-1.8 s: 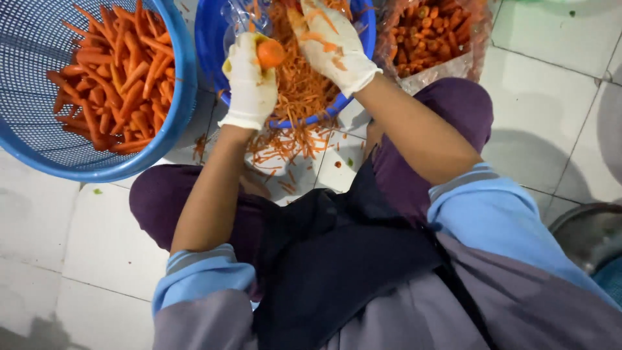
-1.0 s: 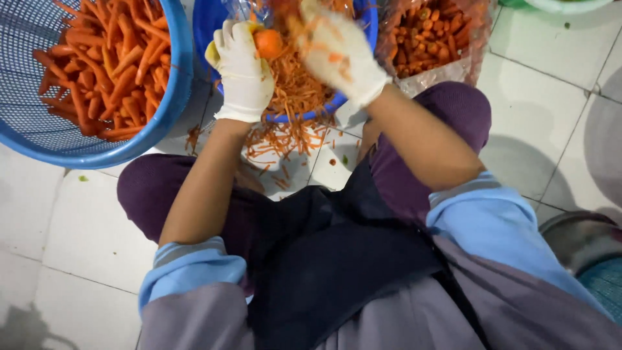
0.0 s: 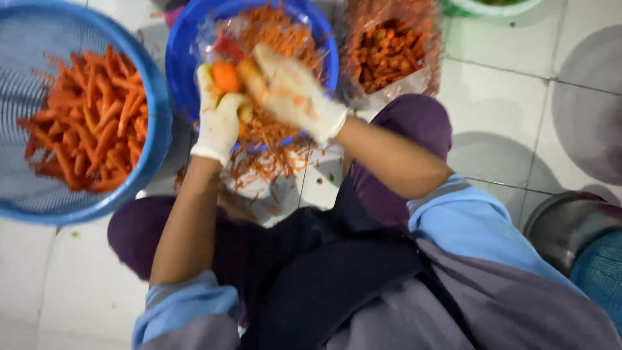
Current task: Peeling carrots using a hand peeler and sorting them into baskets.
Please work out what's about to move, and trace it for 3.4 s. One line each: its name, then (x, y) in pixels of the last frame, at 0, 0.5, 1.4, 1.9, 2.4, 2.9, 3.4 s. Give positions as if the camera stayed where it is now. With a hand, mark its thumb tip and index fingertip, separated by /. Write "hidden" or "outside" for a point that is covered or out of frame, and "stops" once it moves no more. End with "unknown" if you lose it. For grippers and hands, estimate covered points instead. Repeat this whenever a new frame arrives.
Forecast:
red hand peeler: (233, 52) (256, 52) (249, 54) (261, 63) (256, 39) (277, 47) (246, 61)
orange carrot: (227, 80) (238, 80) (235, 74) (243, 83) (245, 96) (228, 67) (242, 93)
left hand: (237, 101)/(220, 65) (241, 96)/(228, 52) (240, 96)/(231, 64) (242, 95)/(235, 66) (250, 115)/(240, 85) (228, 81)/(200, 60) (229, 78)/(240, 80)
right hand: (249, 69)/(255, 65) (262, 71)/(268, 61) (278, 55)/(272, 49) (281, 67)/(273, 65) (258, 72)/(262, 56) (249, 77)/(256, 66) (273, 82)/(267, 60)

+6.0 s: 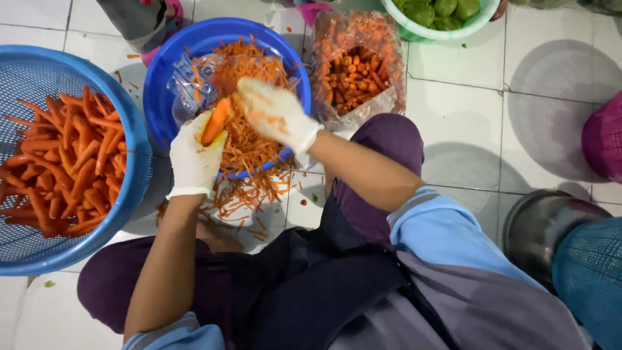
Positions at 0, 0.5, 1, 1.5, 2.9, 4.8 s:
red hand peeler: (233, 86) (234, 94) (230, 98) (267, 96) (267, 52) (238, 96)
orange carrot: (217, 121) (218, 122) (201, 121) (155, 116) (221, 117) (223, 111)
left hand: (228, 135)/(211, 114) (225, 133)/(214, 114) (211, 136)/(197, 117) (161, 136)/(146, 116) (219, 141)/(208, 115) (232, 138)/(224, 97)
right hand: (256, 88)/(247, 88) (258, 82)/(255, 89) (240, 112)/(242, 97) (253, 103)/(240, 117) (269, 74)/(268, 60) (266, 89)/(252, 89)

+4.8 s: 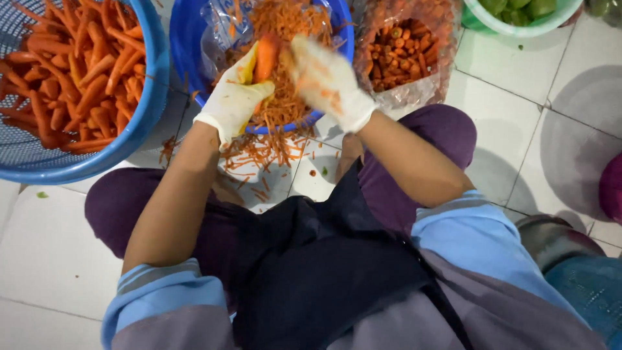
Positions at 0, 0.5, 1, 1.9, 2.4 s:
red hand peeler: (284, 49) (308, 48) (407, 52) (412, 51) (394, 4)
orange carrot: (265, 61) (249, 84) hidden hidden hidden
left hand: (269, 93)/(268, 46) (245, 108)/(243, 77) (96, 73)/(87, 54) (183, 157)/(179, 113) (281, 102)/(287, 69)
right hand: (315, 47)/(301, 44) (325, 62)/(321, 51) (398, 60)/(404, 57) (417, 63)/(415, 61) (385, 29)/(384, 26)

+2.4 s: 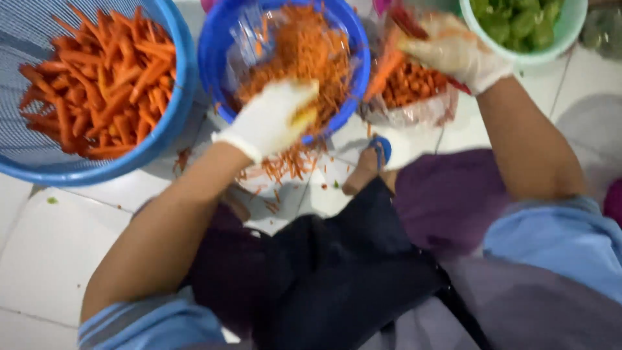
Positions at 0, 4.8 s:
red hand peeler: (412, 27) (297, 11)
orange carrot: (386, 64) (270, 62)
left hand: (308, 116)/(315, 86) (255, 29)/(277, 27)
right hand: (404, 50)/(402, 47) (334, 10)/outside

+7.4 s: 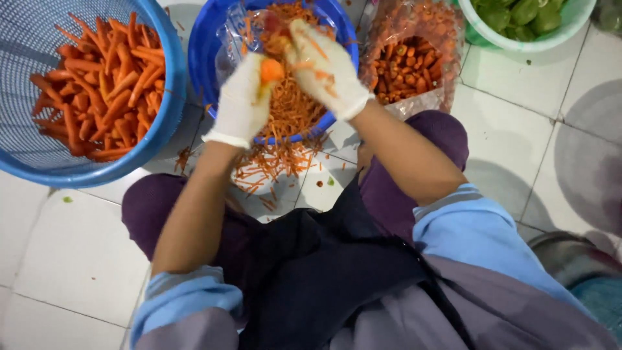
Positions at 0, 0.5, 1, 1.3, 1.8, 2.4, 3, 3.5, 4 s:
red hand peeler: (278, 27) (263, 59) (288, 35) (261, 54) (277, 44) (297, 32) (291, 60) (298, 15) (303, 22)
orange carrot: (271, 71) (257, 72) (256, 72) (254, 68) (266, 60) (265, 72) (252, 62) (271, 62) (271, 59)
left hand: (262, 81)/(259, 54) (255, 86)/(251, 66) (262, 85)/(253, 62) (249, 69)/(247, 56) (257, 83)/(260, 49) (259, 82)/(258, 59) (260, 70)/(260, 53) (270, 80)/(265, 54) (257, 79)/(260, 51)
right hand: (300, 36)/(296, 28) (273, 69)/(273, 62) (293, 51)/(298, 42) (274, 68)/(277, 63) (286, 58)/(282, 52) (283, 53)/(281, 48) (277, 87)/(279, 65) (305, 40)/(306, 26) (306, 44)/(308, 41)

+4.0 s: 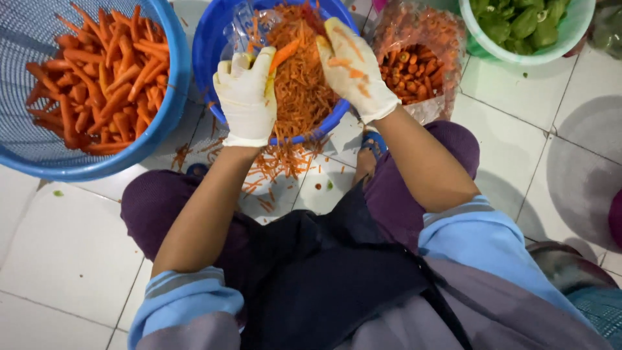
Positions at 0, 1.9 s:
red hand peeler: (315, 22) (299, 42)
right hand: (317, 44)/(319, 41) (310, 59)/(312, 45)

